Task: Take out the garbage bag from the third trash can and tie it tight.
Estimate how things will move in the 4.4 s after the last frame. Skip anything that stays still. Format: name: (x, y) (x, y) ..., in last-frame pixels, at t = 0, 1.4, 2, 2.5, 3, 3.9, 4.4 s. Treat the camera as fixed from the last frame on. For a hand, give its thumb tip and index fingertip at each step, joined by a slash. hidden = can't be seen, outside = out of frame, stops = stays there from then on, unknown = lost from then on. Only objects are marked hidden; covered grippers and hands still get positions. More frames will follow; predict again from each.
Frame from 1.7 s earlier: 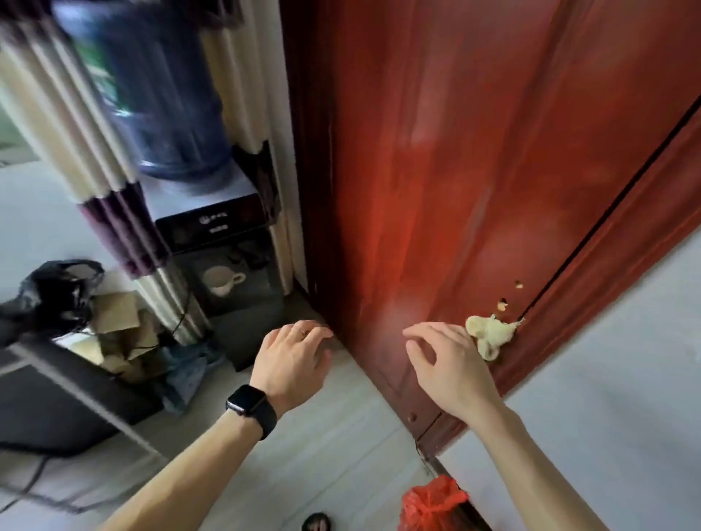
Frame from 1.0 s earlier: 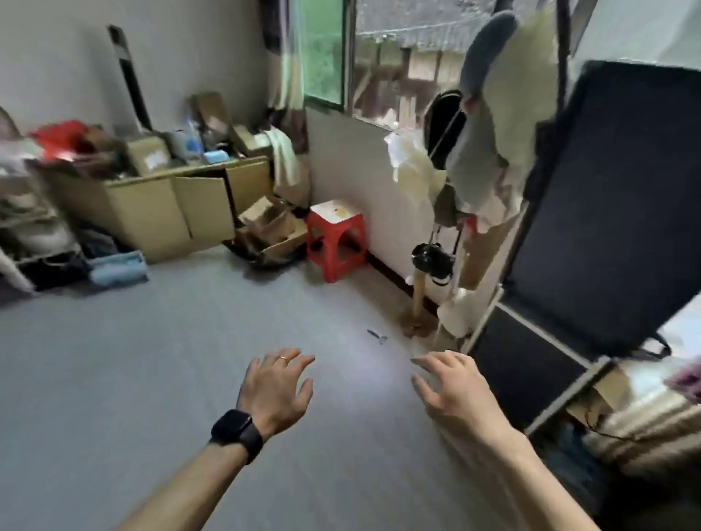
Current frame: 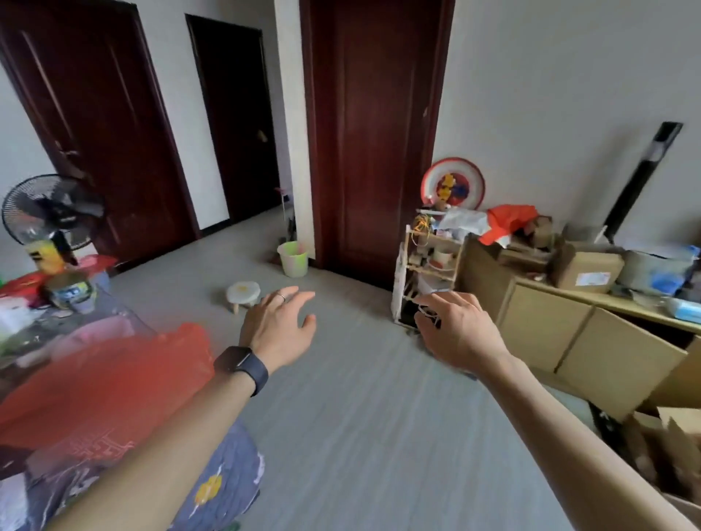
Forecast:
left hand: (310, 317)/(311, 293) (200, 191)/(196, 189) (156, 186)/(154, 185) (124, 177)/(121, 177) (87, 182)/(85, 183) (48, 202)/(48, 205) (64, 225)/(64, 231)
right hand: (421, 314)/(414, 301) (241, 172)/(237, 175) (189, 177)/(186, 177) (150, 163)/(149, 165) (115, 168)/(114, 170) (74, 188)/(75, 191) (85, 217)/(87, 220)

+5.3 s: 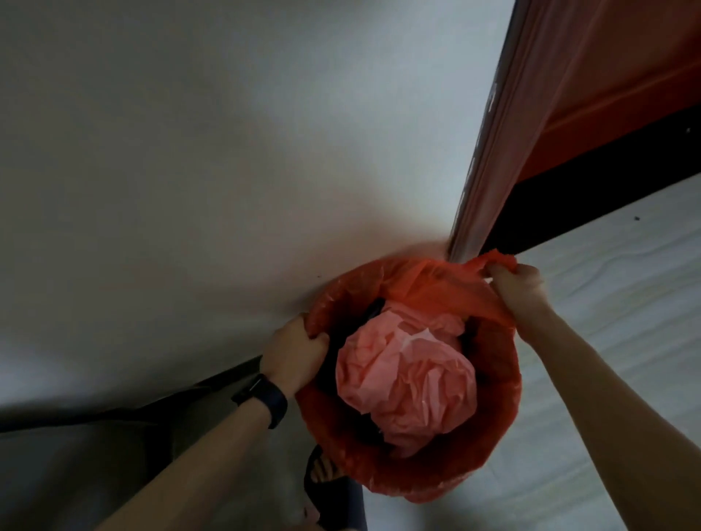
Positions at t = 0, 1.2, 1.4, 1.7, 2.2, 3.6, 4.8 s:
red plastic garbage bag: (409, 374) (400, 420) (395, 414) (385, 403) (358, 488) (343, 477) hidden
left hand: (322, 333)/(321, 334) (319, 337)/(318, 330) (289, 347)/(313, 365) (308, 378)/(318, 382) (290, 379)/(299, 392) (300, 376)/(305, 352) (339, 304)/(366, 286)
right hand: (487, 265)/(477, 276) (513, 296)/(528, 362) (463, 344)/(465, 390) (382, 403)/(406, 406) (364, 363)/(362, 395) (362, 300)/(373, 323) unknown

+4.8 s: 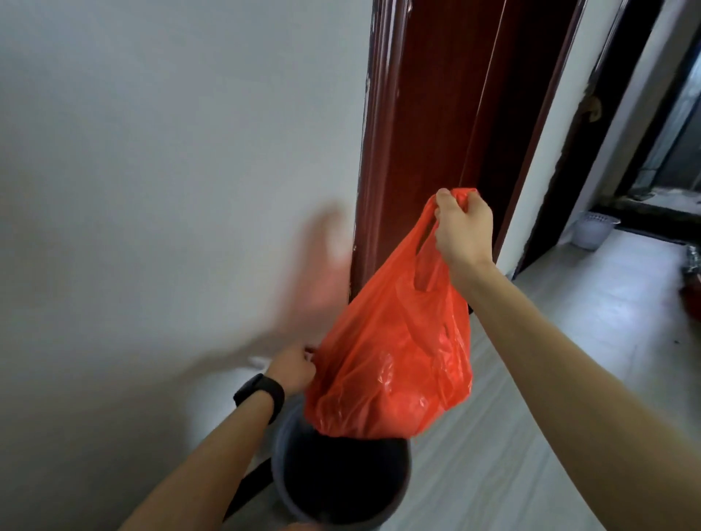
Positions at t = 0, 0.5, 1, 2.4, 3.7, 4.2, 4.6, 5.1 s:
red plastic garbage bag: (394, 356) (505, 378) (521, 453) (549, 510) outside outside outside outside
left hand: (312, 365)/(320, 360) (518, 345)/(515, 285) (536, 402)/(531, 392) (584, 459)/(557, 470) (504, 453)/(517, 486) (532, 487)/(550, 504) (537, 486)/(544, 497) (545, 519)/(543, 517)
right hand: (444, 191)/(446, 210) (514, 257)/(503, 267) (537, 385)/(526, 387) (596, 418)/(579, 423) (559, 498)/(536, 493) (568, 514)/(551, 518) (545, 501)/(536, 502) (553, 497)/(546, 508)

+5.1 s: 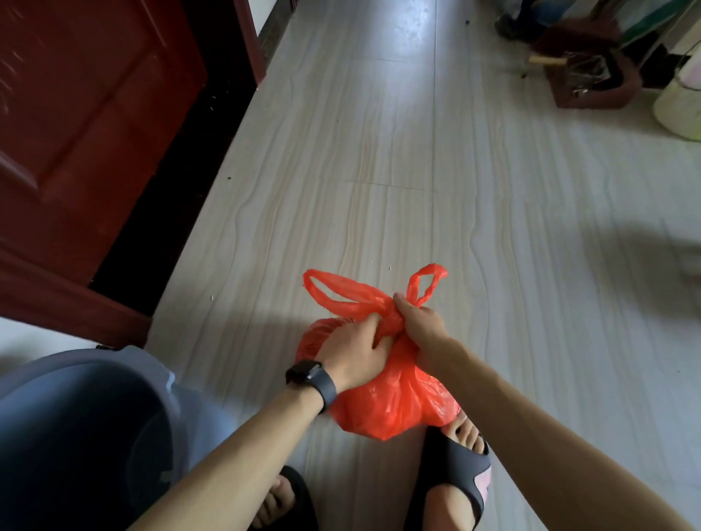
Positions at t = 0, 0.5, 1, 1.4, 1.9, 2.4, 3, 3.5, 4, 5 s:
red plastic garbage bag: (383, 389) (378, 388) (378, 391) (382, 396) (382, 379) (375, 352) (365, 334) (372, 329) (372, 328) (379, 367)
left hand: (389, 331)/(386, 325) (365, 326)/(377, 335) (368, 306)/(375, 345) (370, 295)/(382, 324) (333, 276)/(357, 285) (286, 310)/(296, 311) (293, 294)/(278, 293) (350, 300)/(341, 313) (347, 275)/(329, 294) (344, 301)/(362, 308)
right hand: (392, 293)/(388, 312) (384, 307)/(379, 325) (386, 324)/(396, 320) (385, 310)/(386, 320) (408, 289)/(396, 299) (450, 340)/(449, 347) (405, 326)/(412, 300) (405, 307)/(403, 312) (381, 302)/(384, 304) (393, 298)/(390, 314)

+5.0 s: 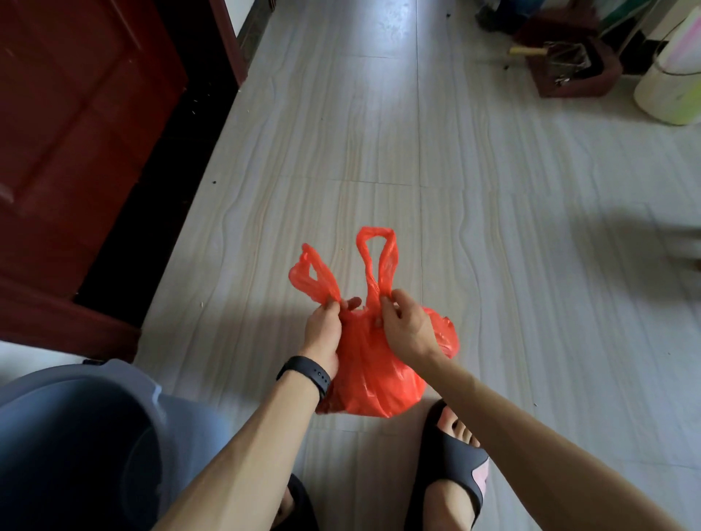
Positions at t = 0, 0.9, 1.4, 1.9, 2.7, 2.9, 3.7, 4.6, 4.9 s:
red plastic garbage bag: (372, 367) (390, 375) (391, 378) (371, 383) (368, 377) (367, 377) (373, 377) (371, 361) (365, 359)
left hand: (334, 302)/(352, 308) (376, 323)/(372, 317) (380, 337)/(380, 333) (387, 339)/(386, 346) (385, 341)/(385, 340) (379, 336)/(377, 333) (383, 307)/(389, 310) (343, 333)/(338, 331) (330, 331)/(330, 331)
right hand: (383, 297)/(380, 312) (399, 330)/(387, 335) (392, 304)/(389, 322) (397, 309)/(375, 328) (386, 331)/(383, 315) (386, 322)/(380, 323) (395, 309)/(405, 306) (411, 326)/(418, 329) (405, 326)/(412, 330)

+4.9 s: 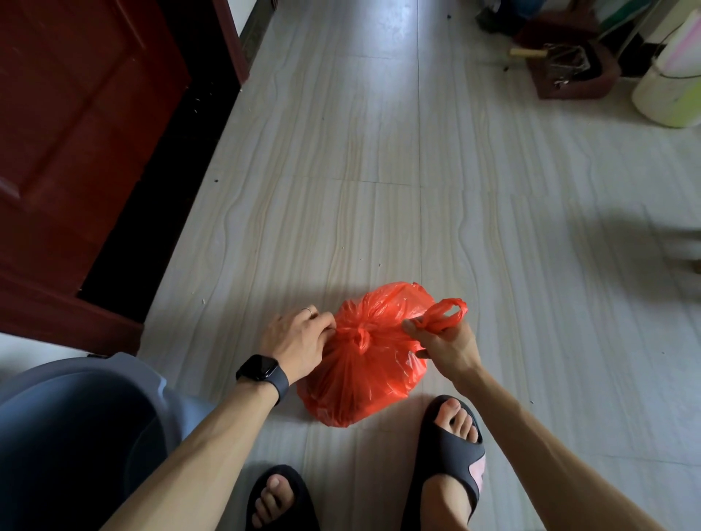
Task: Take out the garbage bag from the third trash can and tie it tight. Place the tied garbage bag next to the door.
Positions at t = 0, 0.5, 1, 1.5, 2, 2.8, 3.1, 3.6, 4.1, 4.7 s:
red plastic garbage bag: (365, 356) (384, 357) (369, 352) (321, 334) (341, 287) hidden hidden hidden hidden hidden
left hand: (331, 328)/(331, 328) (380, 325)/(376, 327) (377, 357)/(355, 333) (324, 339)/(347, 306) (333, 310)/(332, 271) unknown
right hand: (404, 323)/(411, 328) (403, 305)/(416, 324) (392, 298)/(401, 308) (417, 268)/(420, 296) (376, 207)/(380, 221) unknown

